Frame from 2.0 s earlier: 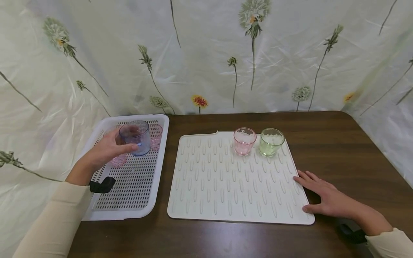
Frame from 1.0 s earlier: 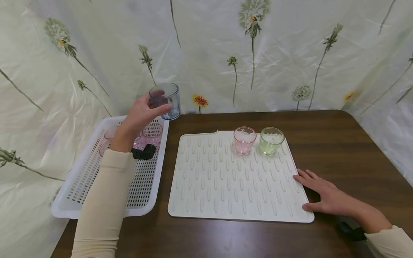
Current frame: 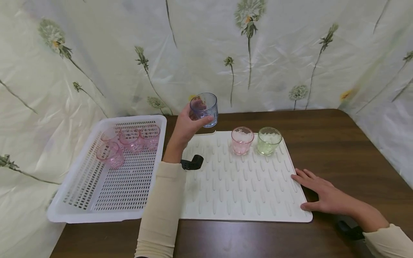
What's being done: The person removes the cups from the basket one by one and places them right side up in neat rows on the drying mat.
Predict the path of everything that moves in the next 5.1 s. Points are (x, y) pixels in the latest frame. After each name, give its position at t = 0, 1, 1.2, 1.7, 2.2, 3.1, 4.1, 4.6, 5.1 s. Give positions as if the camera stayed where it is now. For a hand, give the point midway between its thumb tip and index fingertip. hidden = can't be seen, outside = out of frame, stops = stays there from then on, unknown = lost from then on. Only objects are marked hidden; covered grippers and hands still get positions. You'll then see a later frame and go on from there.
blue translucent cup: (205, 110) (211, 136) (212, 137) (216, 138) stops
left hand: (215, 111) (221, 137) (221, 138) (225, 139) (226, 141) (217, 128) (187, 95) (130, 119) (114, 143)

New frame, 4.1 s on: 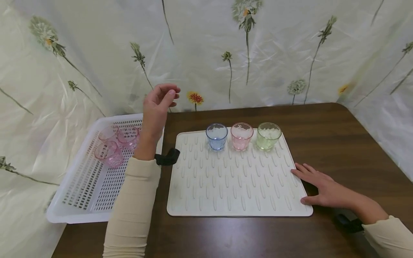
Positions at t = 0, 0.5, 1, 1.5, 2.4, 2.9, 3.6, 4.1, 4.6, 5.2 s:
pink translucent cup: (108, 154) (108, 154) (108, 154) (114, 152) (111, 152) (110, 152) (97, 141) (103, 134) (122, 126) (165, 120)
left hand: (185, 92) (128, 118) (112, 141) (124, 150) (128, 151) (126, 152) (114, 141) (118, 133) (139, 126) (180, 124)

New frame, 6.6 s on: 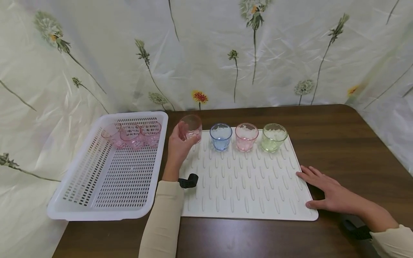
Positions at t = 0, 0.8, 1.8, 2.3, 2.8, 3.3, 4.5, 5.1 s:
pink translucent cup: (190, 129) (196, 134) (195, 137) stops
left hand: (200, 128) (205, 133) (205, 138) (205, 139) (196, 130) (192, 112) (119, 119) (124, 132)

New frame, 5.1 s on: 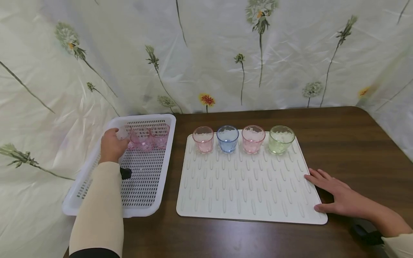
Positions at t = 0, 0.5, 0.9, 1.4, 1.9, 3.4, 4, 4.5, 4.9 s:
pink translucent cup: (126, 137) (130, 139) (132, 139) (131, 139) (130, 140) (116, 111) (132, 101) (166, 99) (197, 114)
left hand: (133, 134) (139, 135) (140, 135) (141, 137) (139, 137) (122, 107) (141, 96) (174, 95) (205, 112)

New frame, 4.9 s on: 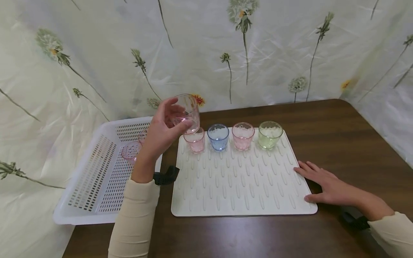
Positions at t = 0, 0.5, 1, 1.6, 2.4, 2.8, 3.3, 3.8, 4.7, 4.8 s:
pink translucent cup: (185, 113) (220, 129) (244, 147) (258, 156) (263, 161) stops
left hand: (193, 111) (229, 128) (251, 145) (263, 154) (270, 160) (271, 160) (269, 159) (268, 160) (238, 122) (236, 116)

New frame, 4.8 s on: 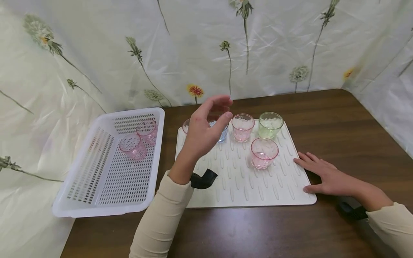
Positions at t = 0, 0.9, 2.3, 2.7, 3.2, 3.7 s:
left hand: (237, 108) (148, 118) (142, 146) (140, 145) (140, 138) (140, 138)

